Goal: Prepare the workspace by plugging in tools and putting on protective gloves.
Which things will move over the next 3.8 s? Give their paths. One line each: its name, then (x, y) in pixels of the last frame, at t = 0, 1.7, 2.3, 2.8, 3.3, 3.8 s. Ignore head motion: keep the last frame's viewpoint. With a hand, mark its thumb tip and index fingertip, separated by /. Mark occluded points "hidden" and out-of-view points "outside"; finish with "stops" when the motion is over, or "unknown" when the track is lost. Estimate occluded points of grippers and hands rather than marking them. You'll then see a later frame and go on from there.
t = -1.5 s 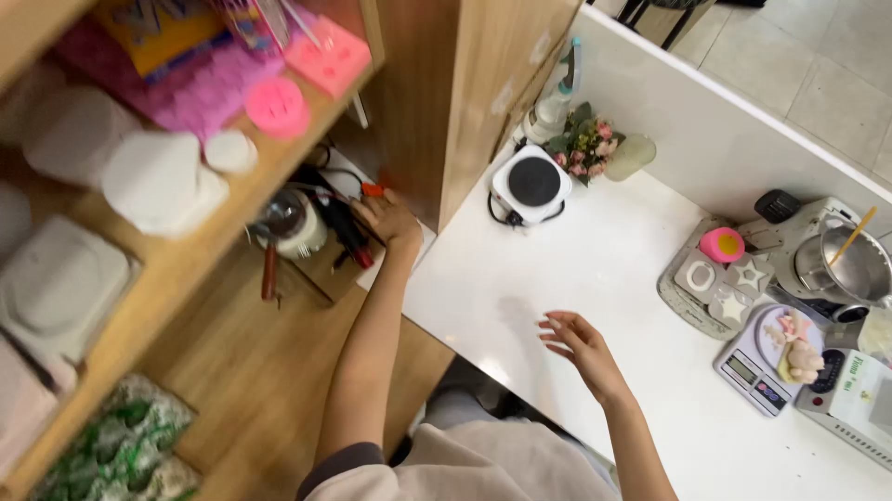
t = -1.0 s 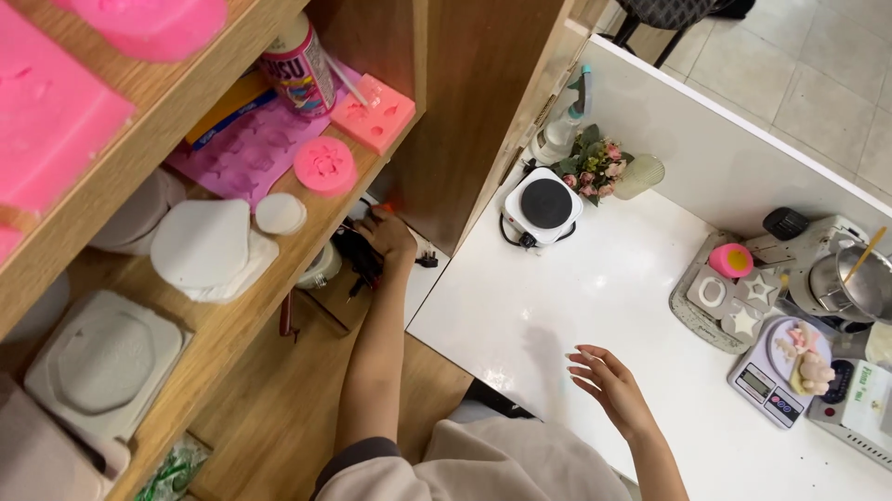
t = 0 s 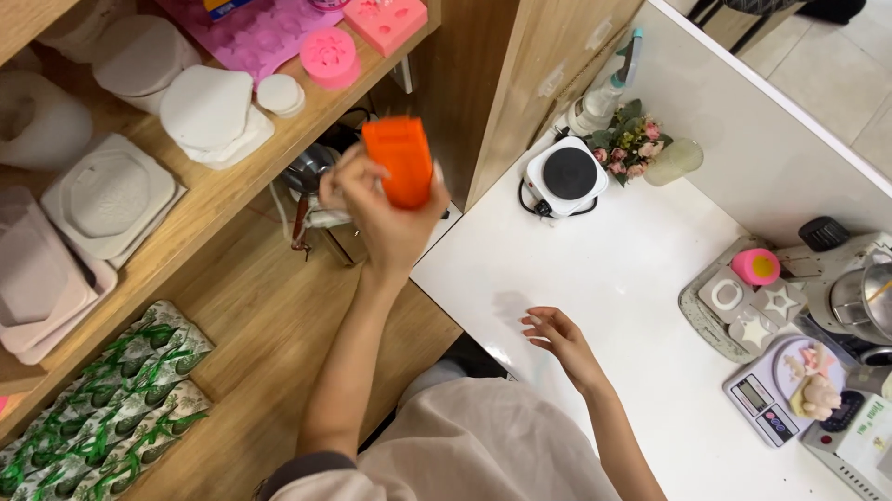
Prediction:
orange multi-socket adapter: (400, 160) hidden (445, 240) (458, 239) (458, 251) (439, 253)
black heat gun with red tip: hidden (570, 289) (620, 317) (604, 300) (621, 302) (605, 300)
right hand: (538, 317)/(528, 313) (572, 325)/(559, 317) (602, 325)/(593, 338) (573, 313)/(579, 314) (583, 305)/(589, 283) (593, 289)/(589, 274)

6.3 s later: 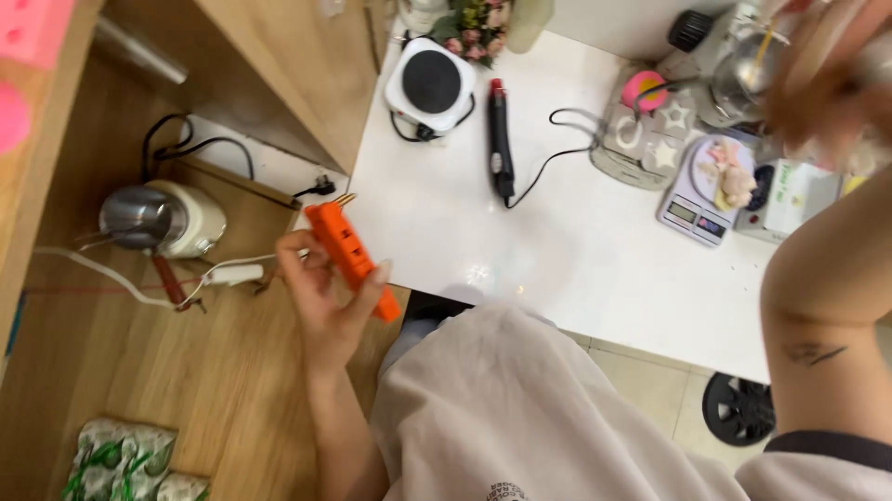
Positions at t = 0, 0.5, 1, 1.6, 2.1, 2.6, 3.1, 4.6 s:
orange multi-socket adapter: (351, 259) (355, 242) (356, 244) (385, 241) (390, 244) (394, 247) (399, 257) (399, 248)
left hand: (378, 267)/(323, 242) (364, 238)/(332, 232) (379, 237)/(333, 235) (390, 217)/(364, 230) (390, 212)/(365, 231) (425, 245)/(381, 238) (427, 258)/(383, 242) (428, 244)/(386, 240)
right hand: (707, 91)/(723, 95) (461, 283)/(440, 268) (440, 280)/(484, 296) (428, 276)/(474, 284) (431, 264)/(461, 270) (439, 29)/(442, 30) (428, 49)/(428, 48) (510, 129)/(524, 109)

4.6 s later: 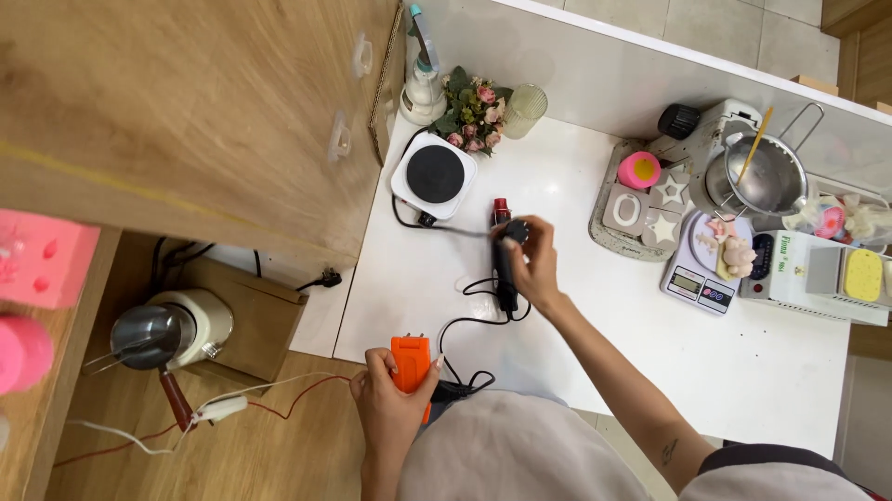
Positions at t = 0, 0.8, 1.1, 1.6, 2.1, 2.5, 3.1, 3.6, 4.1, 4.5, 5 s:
orange multi-socket adapter: (411, 370) (333, 393) (330, 398) (327, 388) (338, 387) (342, 391) (341, 397) (342, 395) (349, 388) (355, 373) (310, 358)
left hand: (439, 363)/(397, 364) (310, 368)/(303, 381) (315, 370)/(278, 369) (323, 359)/(305, 362) (323, 354)/(317, 361) (332, 359)/(324, 362) (331, 364)/(325, 373) (339, 364)/(323, 370) (341, 362)/(325, 368) (396, 364)/(333, 357) (348, 345)/(281, 350)
right hand: (508, 235)/(521, 217) (399, 378)/(387, 354) (391, 374)/(395, 350) (382, 383)/(377, 359) (391, 382)/(389, 356) (398, 387)/(393, 361) (393, 392)/(385, 368) (394, 385)/(392, 366) (388, 388)/(382, 365) (413, 375)/(394, 346) (460, 227)/(488, 149)

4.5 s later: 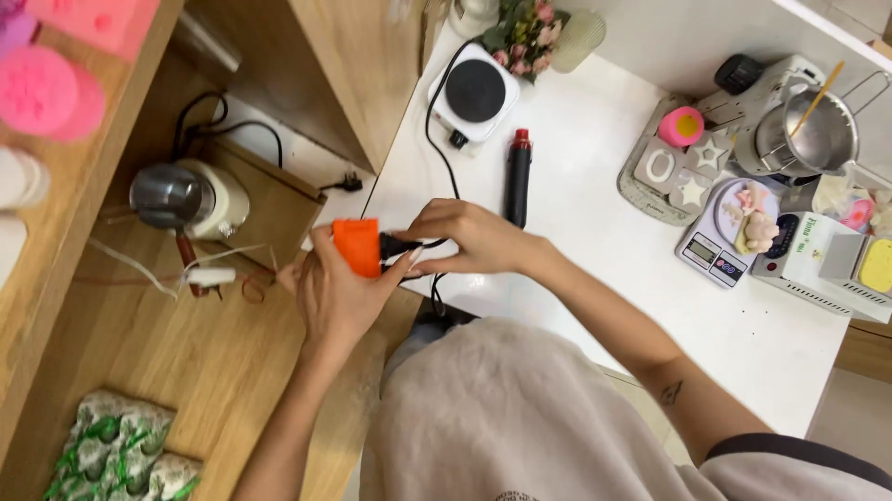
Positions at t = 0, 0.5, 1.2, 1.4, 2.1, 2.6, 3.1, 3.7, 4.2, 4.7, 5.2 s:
orange multi-socket adapter: (358, 250) (318, 227) (327, 208) (329, 208) (274, 225) (328, 275) (333, 289) (144, 123) hidden hidden hidden
white electric hot plate: (474, 93) (475, 85) (468, 86) (471, 84) (463, 133) (450, 138) stops
left hand: (400, 250)/(339, 232) (354, 229)/(288, 220) (366, 223)/(296, 208) (373, 227)/(299, 210) (322, 216)/(250, 218) (302, 301)/(283, 306) (356, 300)/(317, 300) (161, 128)/(125, 106) (175, 95)/(170, 86) (176, 107)/(162, 96) (170, 97)/(157, 92)
right hand: (416, 260)/(401, 229) (479, 157)/(522, 77) (475, 147)/(488, 56) (469, 143)/(488, 46) (494, 179)/(458, 99) (420, 266)/(413, 209) (346, 285)/(350, 263) (177, 136)/(190, 99) (173, 104)/(186, 69) (165, 105)/(180, 69) (187, 143)/(173, 69)

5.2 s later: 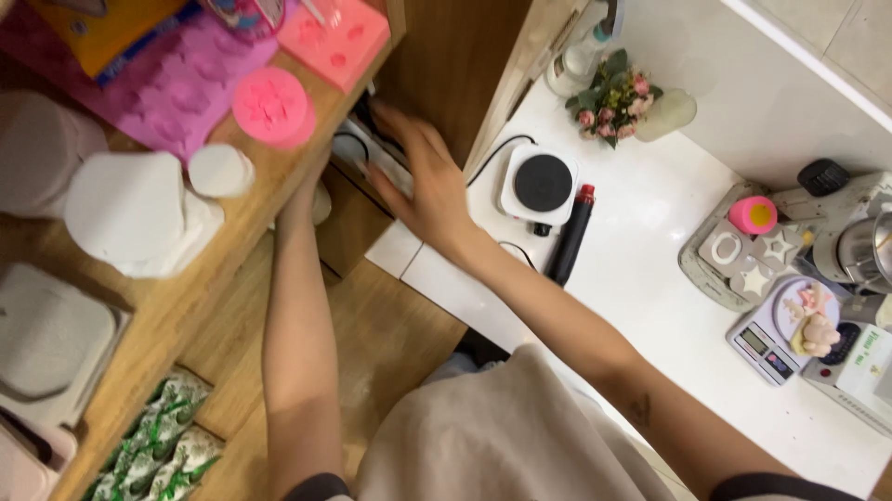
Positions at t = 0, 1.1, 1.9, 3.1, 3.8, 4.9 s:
orange multi-socket adapter: hidden (342, 72) (321, 70) stops
left hand: (323, 109)/(312, 102) (372, 79)/(351, 80) (378, 217)/(366, 214) (552, 243)/(537, 238) (544, 228)/(524, 222) (541, 239)/(537, 241)
right hand: (369, 168)/(386, 108) (560, 285)/(567, 269) (652, 307)/(659, 295) (661, 422)/(651, 419) outside outside

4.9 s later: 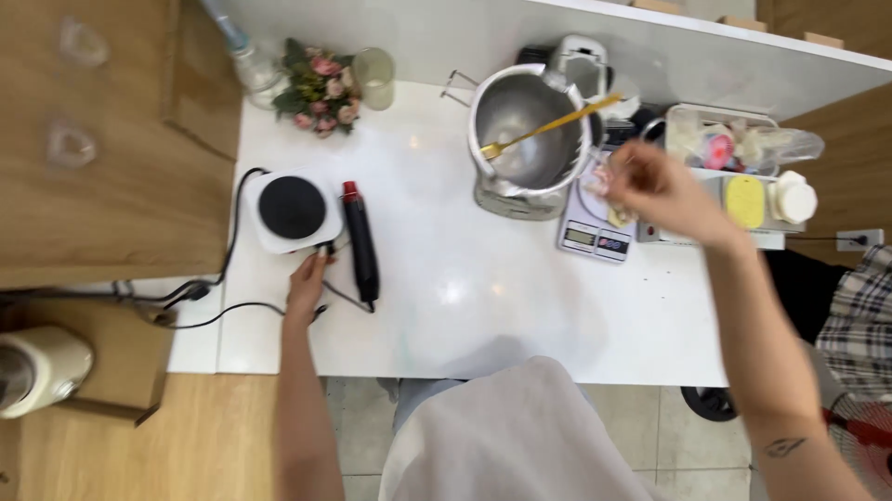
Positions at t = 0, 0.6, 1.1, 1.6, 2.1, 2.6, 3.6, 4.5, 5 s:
black heat gun with red tip: (361, 244) (361, 244) (361, 244) (361, 244) (361, 244) (361, 244) (378, 238) (418, 323) (340, 350)
steel melting pot with yellow spoon: (528, 131) (292, 203) (301, 192) (300, 196) stops
left hand: (322, 256)/(329, 256) (358, 264)/(353, 255) (341, 246)/(349, 251) (307, 250)/(323, 254) (348, 264)/(324, 258) (272, 301)/(282, 294) (402, 269)/(366, 269) (428, 357)/(404, 357) (333, 377)/(340, 372)
right hand: (605, 193)/(613, 183) (314, 257)/(336, 259) (323, 241)/(321, 261) (340, 239)/(335, 254) (421, 277)/(418, 282) (420, 301)/(423, 302) (474, 342)/(474, 340) (423, 311)/(406, 295) (483, 326)/(475, 324)

